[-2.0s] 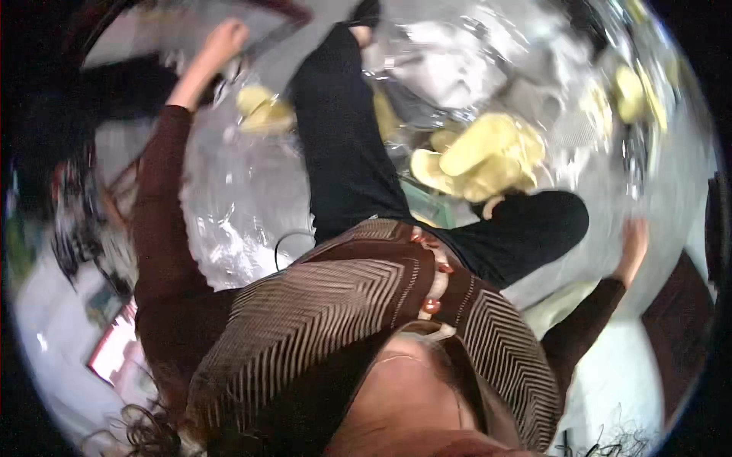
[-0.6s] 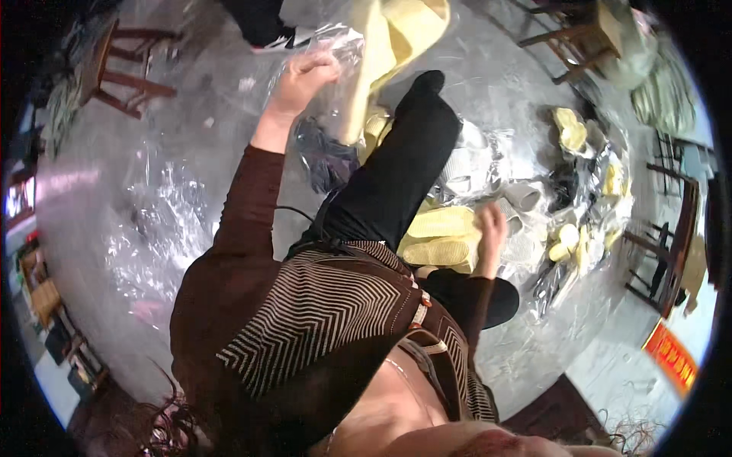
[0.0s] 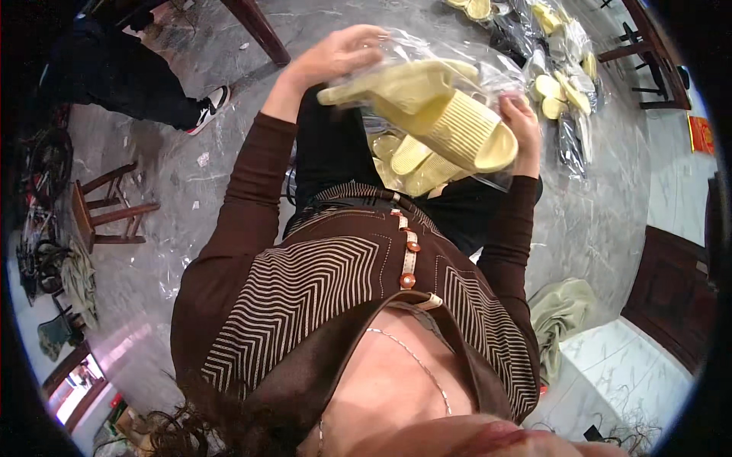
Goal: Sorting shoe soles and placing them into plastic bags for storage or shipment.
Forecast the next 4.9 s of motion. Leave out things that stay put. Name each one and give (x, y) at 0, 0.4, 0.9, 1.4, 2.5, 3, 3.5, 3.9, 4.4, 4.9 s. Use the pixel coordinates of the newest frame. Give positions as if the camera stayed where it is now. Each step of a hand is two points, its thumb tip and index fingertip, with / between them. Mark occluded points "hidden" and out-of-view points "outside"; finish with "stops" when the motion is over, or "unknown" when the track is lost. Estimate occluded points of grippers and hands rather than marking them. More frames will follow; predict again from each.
pair of yellow slippers: (426, 112) (459, 119) (446, 64) (360, 52) hidden hidden hidden hidden hidden hidden
clear plastic bag: (446, 86) (497, 103) (562, 94) (502, 102) (483, 136) (483, 145) (483, 149) (496, 137) (462, 148) (448, 163)
pair of black slippers: (284, 162) (284, 162) (284, 162) (284, 162) (284, 162) (284, 162) (294, 167) (226, 79) (451, 98) (471, 124)
clear plastic bag: (280, 160) (280, 160) (280, 160) (280, 160) (280, 160) (280, 160) (286, 166) (225, 74) (463, 88) (485, 116)
left hand: (371, 59)/(381, 34) (378, 110)/(385, 84) (341, 59)/(341, 47) (320, 37)/(322, 33) (241, 165)/(243, 158) (283, 146)/(272, 137) (282, 158)/(276, 154) (219, 57)/(213, 55) (456, 87)/(443, 79) (471, 128)/(473, 122)
right hand: (499, 96)/(493, 95) (529, 105)/(522, 102) (602, 100)/(597, 94) (557, 132)/(555, 130) (521, 130)/(519, 127) (521, 136)/(519, 135) (521, 140)/(518, 138) (535, 120)/(532, 120) (477, 121)/(478, 115) (488, 141)/(490, 135)

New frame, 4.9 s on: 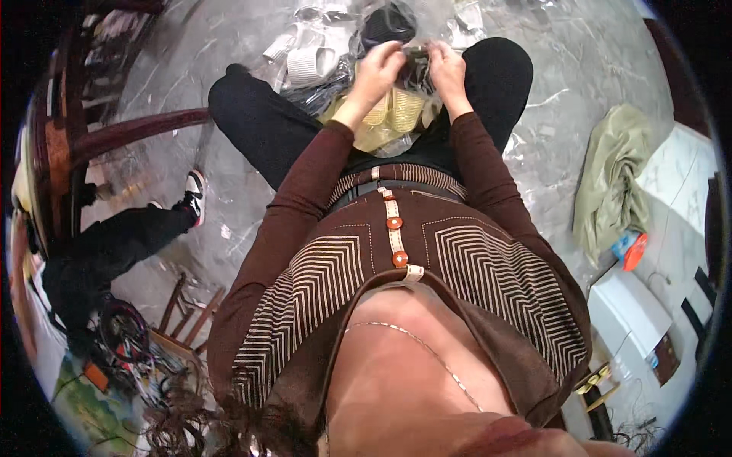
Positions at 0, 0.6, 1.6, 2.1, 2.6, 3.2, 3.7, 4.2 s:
pair of black slippers: (398, 46) hidden (420, 46) stops
clear plastic bag: (395, 43) (441, 73) (540, 207) hidden hidden hidden hidden hidden
left hand: (399, 54)/(397, 44) (337, 63)/(347, 68) (321, 52)/(336, 57) (325, 61)/(339, 71) (322, 54)/(331, 64) (298, 57)/(303, 64) (312, 63)/(320, 69) (307, 64)/(316, 70)
right hand: (430, 49)/(428, 39) (410, 32)/(399, 29) (557, 209)/(562, 207) (487, 245)/(485, 240) (494, 285)/(489, 288) (466, 219)/(479, 227) (471, 238)/(484, 238) (477, 237)/(475, 242)

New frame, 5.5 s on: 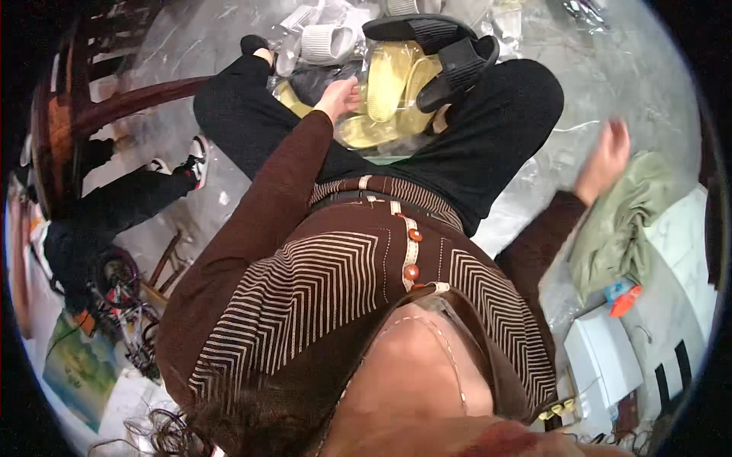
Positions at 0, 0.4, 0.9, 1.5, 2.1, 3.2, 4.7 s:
pair of black slippers: (437, 51) (445, 60) (379, 29) hidden hidden hidden hidden
pair of black slippers: (317, 83) (317, 83) (317, 83) (317, 83) (317, 83) (371, 57) (381, 38)
clear plastic bag: (317, 83) (317, 83) (317, 83) (317, 83) (317, 83) (376, 60) (393, 32)
pair of yellow slippers: hidden hidden hidden hidden hidden (305, 85) (322, 82)
clear plastic bag: hidden hidden hidden hidden hidden (306, 86) (326, 84)
left hand: (356, 79)/(357, 85) (388, 71)/(391, 76) (392, 76)/(395, 61) unknown
right hand: (608, 126)/(618, 121) (477, 50)/(478, 37) (455, 42)/(455, 26) (464, 18)/(458, 21) (448, 30)/(456, 46) (385, 50)/(389, 54) (449, 12)/(445, 11)

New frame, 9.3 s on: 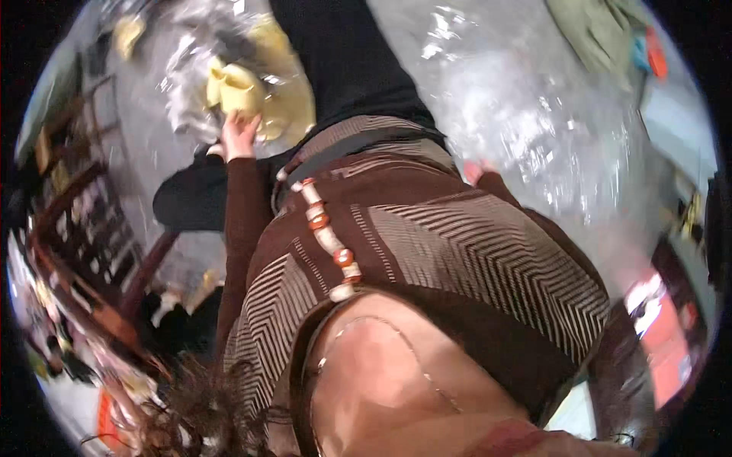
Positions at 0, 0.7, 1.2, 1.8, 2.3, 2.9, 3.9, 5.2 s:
pair of black slippers: (234, 51) (234, 51) (238, 64) (214, 53) (234, 41) stops
clear plastic bag: (217, 63) (217, 63) (201, 72) (189, 23) (607, 48) (522, 140) (507, 116) hidden
pair of yellow slippers: (233, 89) (251, 90) (245, 101) (251, 94) (249, 82) (251, 93) (252, 104) (241, 102)
left hand: (241, 112)/(246, 104) (247, 105)/(250, 103) (244, 113)/(248, 107) (248, 102)/(251, 98) (248, 97)/(258, 90) (244, 110)/(253, 101) (237, 125)/(246, 116) (223, 122)/(236, 115)
right hand: (481, 156)/(465, 158) outside (197, 44)/(203, 37) outside (621, 38)/(613, 36) (506, 167)/(499, 171) (481, 137)/(510, 141) (502, 74)/(530, 79)

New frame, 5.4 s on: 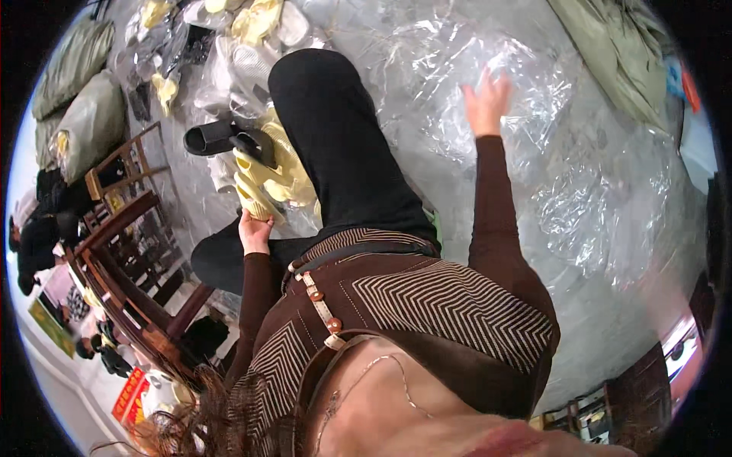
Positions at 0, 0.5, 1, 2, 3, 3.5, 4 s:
pair of black slippers: (229, 141) (229, 141) (229, 141) (241, 113) (199, 256) (198, 267) hidden
pair of yellow slippers: (257, 186) (262, 186) (252, 179) (227, 198) (233, 232) (245, 209) (104, 364)
left hand: (245, 207)/(254, 200) (250, 206)/(259, 199) (252, 203)/(255, 193) (231, 208)/(231, 200) (218, 221)/(199, 212) (219, 219)/(206, 212) (115, 395)/(114, 392)
right hand: (464, 84)/(484, 64) (442, 95)/(450, 82) (523, 137)/(535, 131) (264, 107)/(258, 97) (212, 237)/(204, 232) (189, 261)/(181, 262) (188, 164)/(182, 164)

